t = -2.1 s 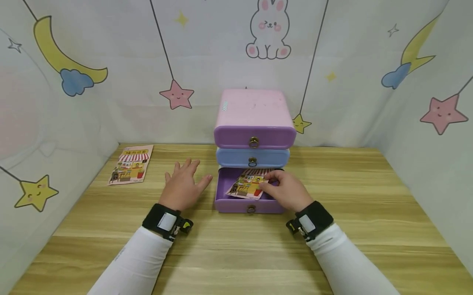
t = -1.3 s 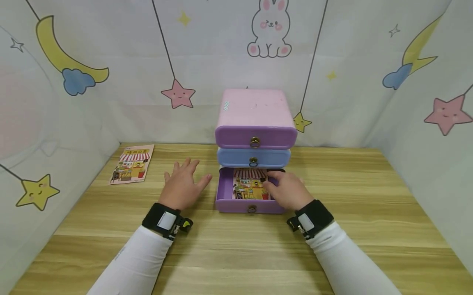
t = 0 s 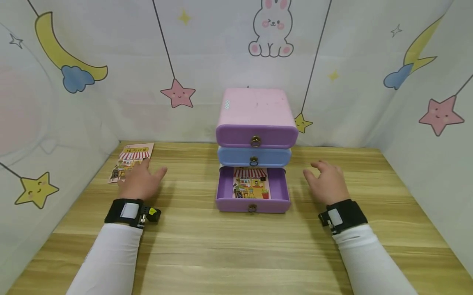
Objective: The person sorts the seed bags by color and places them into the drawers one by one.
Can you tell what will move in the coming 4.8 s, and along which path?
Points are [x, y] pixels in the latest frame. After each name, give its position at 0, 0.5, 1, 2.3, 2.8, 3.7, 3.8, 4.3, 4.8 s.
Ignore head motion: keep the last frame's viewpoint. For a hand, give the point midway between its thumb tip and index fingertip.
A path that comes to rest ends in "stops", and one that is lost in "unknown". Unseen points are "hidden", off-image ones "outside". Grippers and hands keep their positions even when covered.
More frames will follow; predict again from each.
pink illustrated seed bag: [132, 161] [132, 161] [133, 162] [158, 169] [159, 171] [157, 174] [158, 174] [158, 173] [161, 166]
left hand: [156, 162] [143, 167] [145, 173] [150, 180] [153, 186] [149, 184] [148, 184] [147, 182] [147, 168]

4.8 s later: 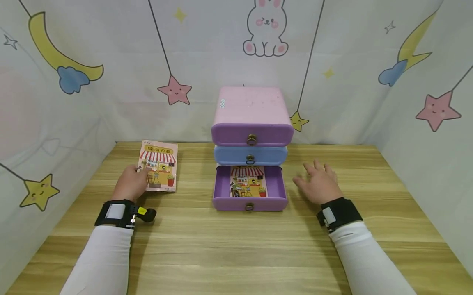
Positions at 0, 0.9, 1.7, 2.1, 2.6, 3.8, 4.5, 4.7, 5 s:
pink illustrated seed bag: [157, 166] [165, 154] [161, 146] [166, 144] [179, 147] [225, 160] [234, 166] [237, 168] [238, 168]
left hand: [143, 168] [153, 163] [151, 155] [156, 154] [168, 159] [207, 171] [216, 176] [219, 177] [219, 179]
right hand: [294, 170] [294, 169] [295, 167] [296, 165] [294, 163] [274, 165] [247, 177] [248, 179] [249, 181]

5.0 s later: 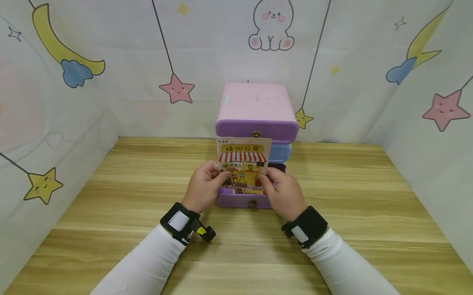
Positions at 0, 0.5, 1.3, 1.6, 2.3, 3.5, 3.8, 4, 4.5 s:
pink illustrated seed bag: [243, 163] [244, 161] [251, 158] [253, 158] [254, 163] [254, 193] [256, 197] [257, 199] [260, 195]
left hand: [224, 174] [224, 171] [211, 158] [207, 159] unknown
right hand: [254, 176] [255, 175] [261, 172] [264, 171] [267, 170] [265, 182] [266, 183] [266, 183] [270, 181]

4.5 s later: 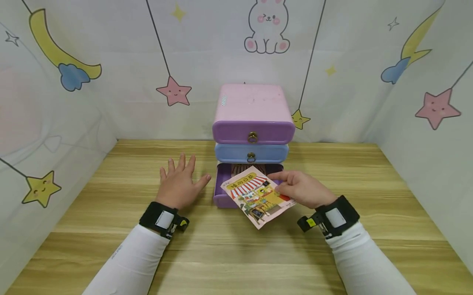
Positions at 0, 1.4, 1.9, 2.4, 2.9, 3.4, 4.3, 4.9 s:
pink illustrated seed bag: [257, 196] [260, 183] [258, 181] [255, 181] [252, 181] stops
right hand: [267, 181] [271, 173] [270, 170] [267, 172] [263, 175] [266, 172] [288, 164] [289, 163]

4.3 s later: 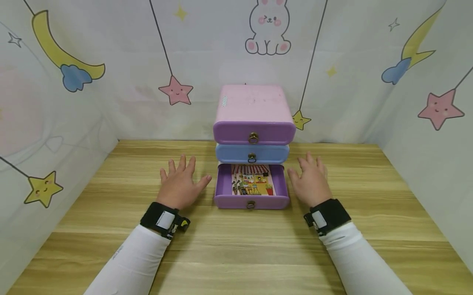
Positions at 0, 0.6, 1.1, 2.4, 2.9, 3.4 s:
left hand: [199, 165] [201, 164] [207, 151] [225, 141] stops
right hand: [289, 163] [290, 162] [287, 172] [244, 212] stops

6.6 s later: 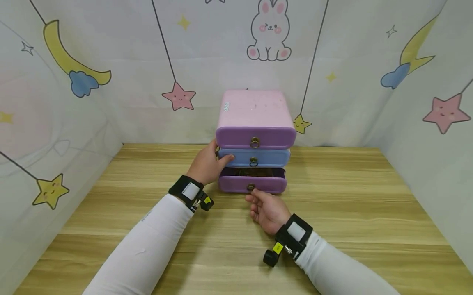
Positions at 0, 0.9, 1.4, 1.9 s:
right hand: [248, 191] [248, 182] stops

